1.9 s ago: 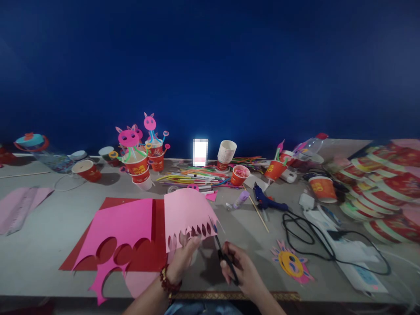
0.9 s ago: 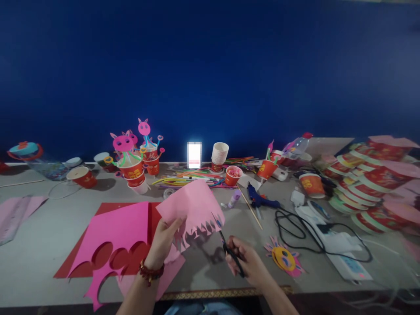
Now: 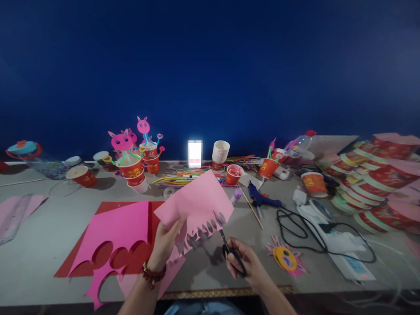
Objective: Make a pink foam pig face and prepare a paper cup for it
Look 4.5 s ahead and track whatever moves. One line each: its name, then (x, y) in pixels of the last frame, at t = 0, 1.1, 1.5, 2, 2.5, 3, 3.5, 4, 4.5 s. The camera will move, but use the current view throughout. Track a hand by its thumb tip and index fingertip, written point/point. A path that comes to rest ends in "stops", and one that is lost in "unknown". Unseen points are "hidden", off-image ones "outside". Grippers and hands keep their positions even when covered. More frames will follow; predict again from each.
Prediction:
light pink paper sheet: (196, 206) (192, 210) (189, 212) (190, 211) (191, 210) (191, 210) (191, 209) (186, 211) (189, 207)
black-handled scissors: (225, 242) (225, 242) (224, 240) (224, 240) (222, 239) (221, 239) (221, 239) (225, 244) (229, 228)
right hand: (228, 253)/(230, 257) (225, 250)/(231, 256) (224, 248)/(229, 254) (222, 248)/(227, 253) (221, 248)/(226, 251) (218, 245)/(224, 253) (220, 245)/(224, 254) (226, 252)/(225, 255) (216, 235)/(217, 231)

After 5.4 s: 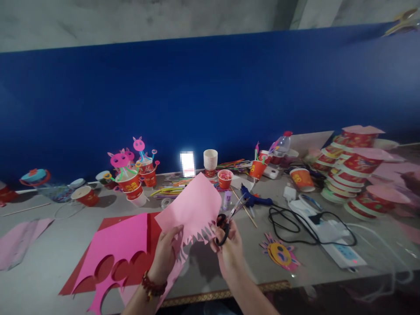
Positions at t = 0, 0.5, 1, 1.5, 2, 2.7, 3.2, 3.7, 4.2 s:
light pink paper sheet: (192, 210) (191, 219) (165, 231) (185, 233) (169, 226) stops
black-handled scissors: (228, 219) (226, 220) (247, 222) (242, 232) (212, 220) (209, 212) (208, 214) (199, 222) (198, 225)
small pink paper ear cutouts: hidden hidden hidden hidden (202, 227) (197, 223) (197, 225) (189, 223) (187, 223)
left hand: (180, 228)/(182, 230) (172, 216)/(174, 211) (166, 216)/(165, 214) (170, 217)/(171, 210) (201, 225)/(203, 224) (196, 220)/(195, 223) (197, 221)/(196, 224) (189, 217)/(188, 221) (189, 218)/(186, 222)
right hand: (213, 224)/(220, 222) (211, 229)/(220, 227) (229, 226)/(238, 227) (225, 241)/(235, 236) (200, 226)/(208, 223) (200, 222)/(205, 217) (197, 222)/(204, 219) (197, 227)/(204, 229) (198, 232)/(206, 232)

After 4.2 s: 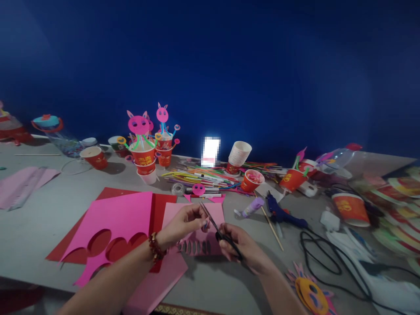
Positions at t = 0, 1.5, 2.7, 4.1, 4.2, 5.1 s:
black-handled scissors: (217, 230) (239, 220) (244, 231) (220, 221) (220, 221) (228, 217)
small pink paper ear cutouts: (206, 225) (207, 227) (211, 230) (214, 227) stops
left hand: (210, 219)/(204, 222) (212, 220)/(207, 223) (215, 222)/(210, 226) stops
right hand: (219, 241)/(224, 240) (229, 224)/(239, 222) (236, 240)/(242, 232) (218, 230)/(219, 221) (217, 230)/(218, 221) (217, 226)/(223, 220)

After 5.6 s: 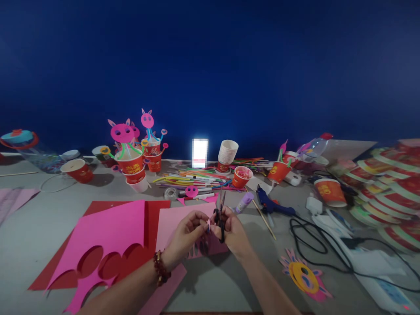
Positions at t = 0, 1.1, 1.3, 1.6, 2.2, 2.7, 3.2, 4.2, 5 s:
black-handled scissors: (220, 215) (239, 236) (240, 236) (252, 240) stops
pink foam pig face: (192, 192) (192, 192) (192, 192) (192, 192) (192, 192) (192, 191) (195, 186) (209, 204) (207, 190)
purple glue stick: (243, 203) (243, 203) (243, 203) (243, 203) (243, 203) (243, 203) (243, 203) (243, 203) (209, 214)
purple glue stick cap: (248, 198) (248, 198) (248, 198) (248, 198) (248, 198) (248, 198) (248, 198) (248, 198) (207, 209)
left hand: (209, 223)/(207, 221) (206, 222)/(203, 222) (206, 222)/(202, 221) (207, 221)/(205, 219) (198, 210)/(196, 210) (192, 198)/(193, 188) (193, 191)/(196, 177) (216, 215)/(212, 199) (207, 194)/(207, 180)
right hand: (211, 227)/(215, 219) (247, 244)/(254, 245) (244, 242)/(250, 244) (206, 221)/(208, 224) (212, 219)/(211, 223) (214, 216)/(212, 220) (216, 215)/(213, 219) (215, 224)/(212, 228) (211, 218)/(207, 217)

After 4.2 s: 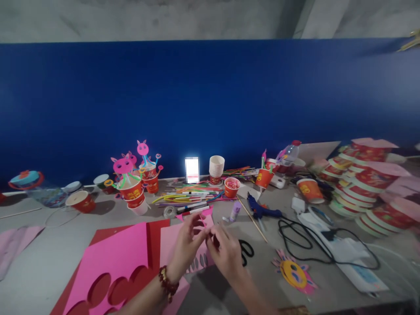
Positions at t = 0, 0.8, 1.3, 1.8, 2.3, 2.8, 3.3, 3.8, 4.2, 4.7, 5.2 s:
pink foam pig face: (202, 218) (198, 206) (173, 186) (187, 205) (193, 211) (202, 222) (201, 222) (197, 220) (199, 220) (200, 221) (198, 227)
purple glue stick: (235, 212) (204, 227) (204, 230) (224, 220) (239, 213) (233, 213) (236, 216) (232, 212) (230, 210) (235, 214) (227, 222)
purple glue stick cap: (237, 207) (201, 223) (183, 213) (200, 227) (230, 214) (224, 213) (227, 215) (226, 212) (223, 209) stops
left hand: (208, 228)/(204, 213) (197, 211)/(198, 198) (165, 183)/(176, 186) (185, 202)/(196, 206) (196, 216)/(193, 205) (206, 231)/(204, 217) (205, 229)/(203, 216) (202, 227)/(198, 215) (202, 227)/(200, 216) (202, 228)/(200, 216) (194, 226)/(203, 218)
right hand: (209, 235)/(206, 239) (205, 230)/(202, 230) (203, 234)/(207, 231) unknown

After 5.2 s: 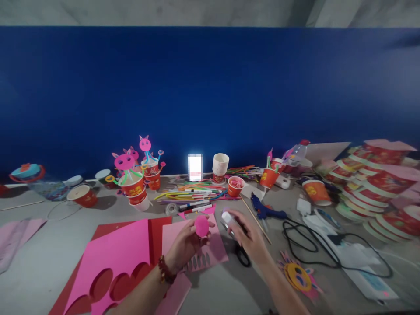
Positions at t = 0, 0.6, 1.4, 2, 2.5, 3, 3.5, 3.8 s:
purple glue stick: (231, 222) (233, 232) (225, 234) (217, 232) (212, 233) (216, 228) stops
left hand: (198, 226)/(207, 217) (206, 237)/(208, 218) (203, 228)/(212, 222) (206, 229)/(212, 225) (206, 230)/(212, 225) (204, 231)/(212, 225) (205, 233)/(210, 232) (205, 230)/(211, 231)
right hand: (232, 222)/(227, 213) (232, 232)/(230, 226) (220, 233)/(221, 228) (212, 233)/(210, 226) (208, 232)/(206, 225) (209, 228)/(209, 225) stops

